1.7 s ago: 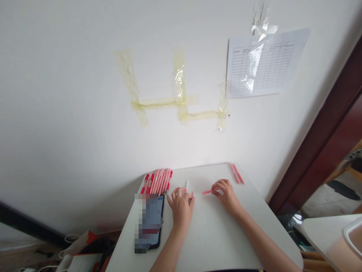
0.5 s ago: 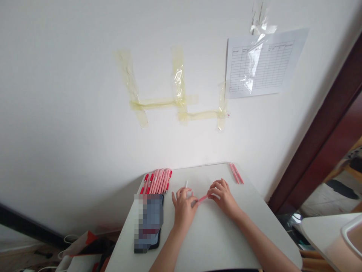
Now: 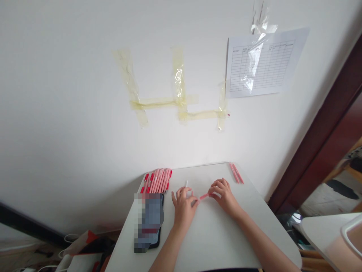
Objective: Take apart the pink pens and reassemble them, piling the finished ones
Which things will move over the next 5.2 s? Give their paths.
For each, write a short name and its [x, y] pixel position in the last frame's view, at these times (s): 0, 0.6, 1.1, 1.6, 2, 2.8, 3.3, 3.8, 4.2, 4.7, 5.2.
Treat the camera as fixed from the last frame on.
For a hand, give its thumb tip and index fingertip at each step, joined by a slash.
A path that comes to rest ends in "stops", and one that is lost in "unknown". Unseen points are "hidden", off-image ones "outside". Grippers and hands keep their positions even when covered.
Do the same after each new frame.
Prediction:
white pen refill: [186, 185] [186, 185] [186, 185] [186, 185] [186, 185] [186, 189] [186, 188] [189, 188] [195, 190] [199, 195] [199, 195]
pink pen grip section: hidden hidden hidden hidden hidden [185, 194] [185, 193] [187, 193] [191, 194] [195, 197] [194, 196]
small pink pen cap: [197, 201] [198, 200] [197, 197] [197, 197] [196, 197] [192, 195] stops
left hand: [196, 202]/[198, 202] [196, 201]/[196, 201] [196, 198]/[195, 199] [196, 199]/[195, 199] [195, 199]/[195, 198] [183, 196]/[183, 198] [183, 195]/[184, 197] [186, 195]/[186, 197] [188, 198]/[189, 196] stops
right hand: [210, 194]/[209, 194] [214, 191]/[213, 191] [215, 191]/[212, 192] [214, 191]/[210, 193] [211, 193]/[207, 193] [205, 197]/[202, 190] [207, 197]/[202, 190] [205, 199]/[200, 194] [212, 189]/[208, 184] [209, 193]/[206, 192] [210, 193]/[208, 194]

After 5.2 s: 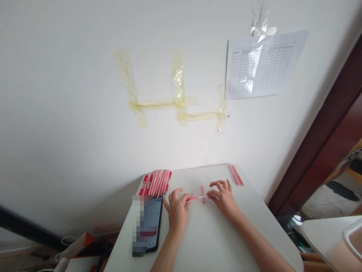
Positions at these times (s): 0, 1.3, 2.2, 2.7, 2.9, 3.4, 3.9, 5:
white pen refill: [199, 197] [204, 190] [204, 190] [204, 190] [204, 190] [204, 190] [201, 194] [203, 190]
pink pen grip section: [193, 198] [181, 195] [181, 196] [179, 196] [179, 196] [179, 196] hidden [179, 194]
left hand: [189, 201]/[191, 199] [179, 198]/[179, 201] [181, 197]/[178, 201] [178, 198]/[177, 201] [177, 199]/[176, 200] [178, 198]/[176, 199] [188, 200]/[189, 197] [182, 200]/[182, 199]
right hand: [210, 195]/[207, 195] [215, 189]/[213, 190] stops

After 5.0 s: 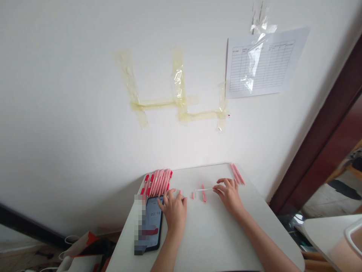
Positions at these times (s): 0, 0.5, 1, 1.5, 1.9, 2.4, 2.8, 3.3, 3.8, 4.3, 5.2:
white pen refill: [204, 189] [204, 189] [203, 192] [203, 192] [203, 191] [203, 191] [203, 191] [201, 196] [187, 192] [187, 193] [194, 193]
left hand: [183, 199]/[183, 198] [182, 199]/[183, 198] [184, 199]/[183, 196] [183, 198]/[184, 198] [181, 197]/[182, 199] [181, 197]/[182, 198] [183, 198]/[184, 195] [191, 199]/[193, 199] [183, 201]/[185, 199] [185, 202]/[185, 199] [177, 203]/[183, 193]

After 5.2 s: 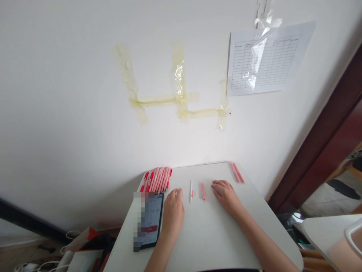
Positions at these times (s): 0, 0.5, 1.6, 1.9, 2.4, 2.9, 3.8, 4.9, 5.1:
white pen refill: [191, 191] [191, 191] [199, 193] [196, 192] [195, 188] [205, 183] [202, 190] [198, 193] [198, 193]
left hand: [176, 200]/[183, 191] [182, 205]/[180, 195] [182, 203]/[182, 190] [181, 197]/[183, 191] [182, 195]/[183, 193] [184, 196]/[185, 195] [184, 196]/[187, 196] stops
right hand: [215, 190]/[210, 187] [215, 190]/[210, 187] [199, 180]/[197, 184] [198, 181]/[197, 186] [200, 177]/[199, 181] [218, 177]/[211, 181] [214, 186]/[210, 188] stops

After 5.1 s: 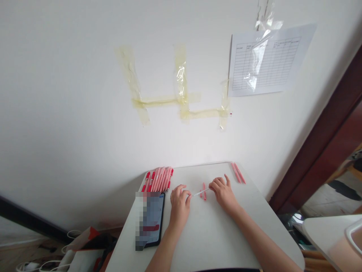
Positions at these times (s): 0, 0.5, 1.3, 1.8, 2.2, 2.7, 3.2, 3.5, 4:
white pen refill: [200, 193] [200, 192] [199, 193] [203, 188] [208, 184] [207, 185] [204, 187] [203, 188] [199, 192]
pink pen grip section: hidden hidden hidden hidden [182, 193] [187, 193] [189, 193] [190, 193] [192, 194]
left hand: [188, 196]/[190, 196] [187, 196]/[190, 196] [188, 196]/[190, 197] [186, 195]/[186, 191] [181, 194]/[180, 193] [184, 194]/[184, 194] [186, 195]/[186, 194] [187, 195]/[187, 194] [188, 196]/[189, 195]

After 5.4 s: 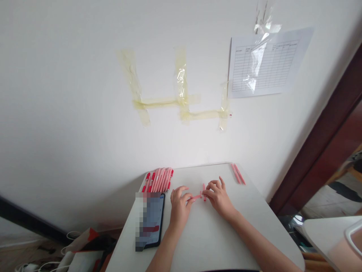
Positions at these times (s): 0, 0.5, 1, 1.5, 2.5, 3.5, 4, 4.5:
white pen refill: [197, 196] [198, 195] [197, 193] [184, 189] [185, 190] [186, 189] [183, 190] [183, 190]
pink pen grip section: [195, 198] [195, 196] [193, 196] [183, 194] stops
small pink pen cap: [201, 193] [201, 193] [201, 193] [201, 193] [201, 193] [197, 194] [194, 195] [194, 196]
left hand: [192, 198]/[193, 199] [192, 197]/[192, 197] [190, 196]/[190, 196] [181, 194]/[181, 197] [182, 195]/[181, 196] [184, 194]/[182, 197] [181, 195]/[180, 198] [181, 197]/[180, 195]
right hand: [206, 193]/[202, 194] [206, 192]/[203, 192] [207, 190]/[204, 184] [214, 186]/[212, 179] [207, 189]/[204, 187] [196, 197]/[197, 193] [193, 199]/[194, 192] [203, 193]/[202, 192]

